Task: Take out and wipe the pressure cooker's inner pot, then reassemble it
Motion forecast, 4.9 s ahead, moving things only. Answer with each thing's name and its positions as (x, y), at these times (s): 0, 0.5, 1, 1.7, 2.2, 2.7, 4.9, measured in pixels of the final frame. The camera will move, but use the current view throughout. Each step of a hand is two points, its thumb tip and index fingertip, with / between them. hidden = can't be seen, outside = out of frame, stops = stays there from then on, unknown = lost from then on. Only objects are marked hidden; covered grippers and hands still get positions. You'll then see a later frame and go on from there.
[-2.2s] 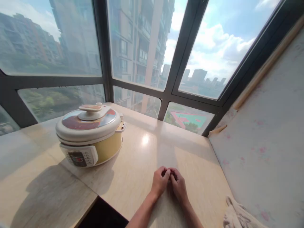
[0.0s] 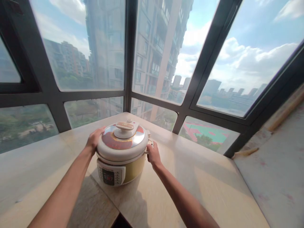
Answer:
yellow and white pressure cooker body: (123, 165) (143, 184) (166, 212) outside outside (172, 199) (168, 192)
round pressure cooker lid: (123, 137) (148, 153) (173, 174) (195, 186) (193, 186) (178, 165) (176, 165)
left hand: (105, 129)/(107, 128) (127, 138)/(130, 136) (151, 153)/(148, 146) (166, 161)/(164, 152) (165, 160)/(161, 153) (155, 147)/(155, 145) (156, 141)/(153, 145)
right hand: (148, 144)/(147, 144) (176, 165)/(172, 161) (213, 191)/(204, 182) (242, 209)/(228, 197) (233, 198)/(223, 191) (210, 174)/(205, 171) (171, 142)/(177, 143)

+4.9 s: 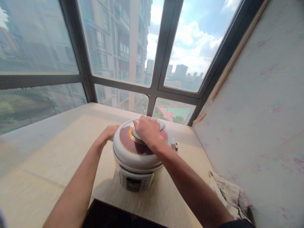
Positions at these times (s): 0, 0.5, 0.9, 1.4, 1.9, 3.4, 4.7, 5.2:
round pressure cooker lid: (141, 141) (139, 141) (144, 134) (161, 113) (152, 128) (182, 136) (183, 143) (190, 143)
right hand: (135, 121)/(142, 121) (134, 125)/(141, 124) (140, 114)/(148, 119) (158, 99)/(166, 107) (149, 108)/(153, 111) (182, 125)/(184, 126) (181, 133)/(183, 132) (174, 125)/(175, 125)

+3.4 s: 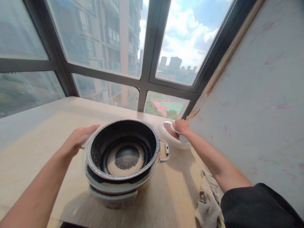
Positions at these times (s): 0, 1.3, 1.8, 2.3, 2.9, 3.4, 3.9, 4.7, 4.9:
round pressure cooker lid: (175, 134) (176, 141) (183, 145) stops
black inner pot: (123, 151) (123, 151) (123, 151) (123, 151) (105, 154) (110, 153) (107, 151) hidden (255, 190)
right hand: (175, 123)/(177, 124) (174, 131)/(176, 130) (166, 123)/(168, 123) (143, 145)/(143, 139) (134, 147)/(134, 144) (134, 145)/(137, 146) (136, 139)/(132, 133) (279, 168)/(272, 163) (257, 189)/(257, 185)

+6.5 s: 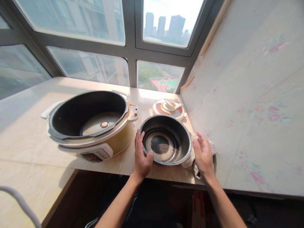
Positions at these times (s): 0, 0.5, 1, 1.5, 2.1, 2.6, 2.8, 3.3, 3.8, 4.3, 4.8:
beige patterned cloth: (202, 154) (202, 154) (199, 167) (203, 128) (163, 149) (165, 156) (167, 157) (155, 138) (145, 148) (159, 157) (162, 126)
left hand: (150, 149)/(145, 133) (149, 150)/(146, 135) (148, 150)/(145, 135) (149, 148)/(144, 135) (147, 147)/(140, 133) (147, 148)/(141, 133) (147, 148)/(139, 132) (149, 149)/(140, 132) (143, 147)/(140, 133) (147, 145)/(141, 132) (149, 146)/(142, 131)
right hand: (193, 140)/(196, 132) (182, 159)/(190, 145) (195, 148)/(195, 141) (218, 113)/(220, 109) (160, 151)/(157, 136) (154, 152)/(148, 148) (168, 157)/(158, 158) (157, 134)/(152, 130) (148, 143)/(147, 135) (168, 153)/(160, 144) (165, 120)/(164, 112)

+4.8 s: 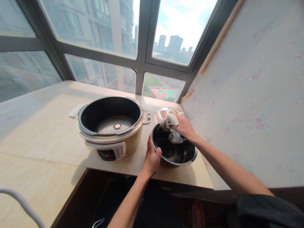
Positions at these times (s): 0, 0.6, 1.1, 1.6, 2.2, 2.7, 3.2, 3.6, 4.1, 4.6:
black inner pot: (174, 145) (174, 143) (174, 143) (173, 144) (174, 145) (174, 144) (175, 146) (176, 146) (177, 148) (179, 149)
beige patterned cloth: (174, 129) (161, 138) (183, 133) (182, 153) (165, 139) (162, 142) (182, 154) (162, 141) (181, 160) (177, 153)
right hand: (172, 125)/(170, 118) (160, 138)/(156, 132) (183, 127)/(181, 124) (181, 147)/(178, 143) (161, 136)/(161, 131) (161, 144)/(159, 139) (183, 149)/(175, 152) (163, 140)/(158, 138) (184, 164)/(173, 162) (177, 158)/(167, 149)

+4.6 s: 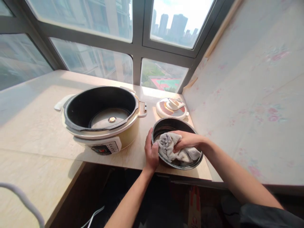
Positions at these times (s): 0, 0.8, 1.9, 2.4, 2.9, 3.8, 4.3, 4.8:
beige patterned cloth: (176, 148) (180, 135) (187, 130) (141, 168) (132, 173) (143, 166) (145, 164) (145, 162)
left hand: (154, 142)/(152, 129) (156, 142)/(152, 129) (152, 145)/(148, 133) (129, 184)/(132, 152) (134, 166)/(136, 161) (141, 159)/(138, 153) (144, 155)/(140, 150) (145, 154)/(139, 150)
right hand: (175, 153)/(165, 142) (182, 128)/(177, 129) (189, 124)/(190, 117) (136, 168)/(142, 147) unknown

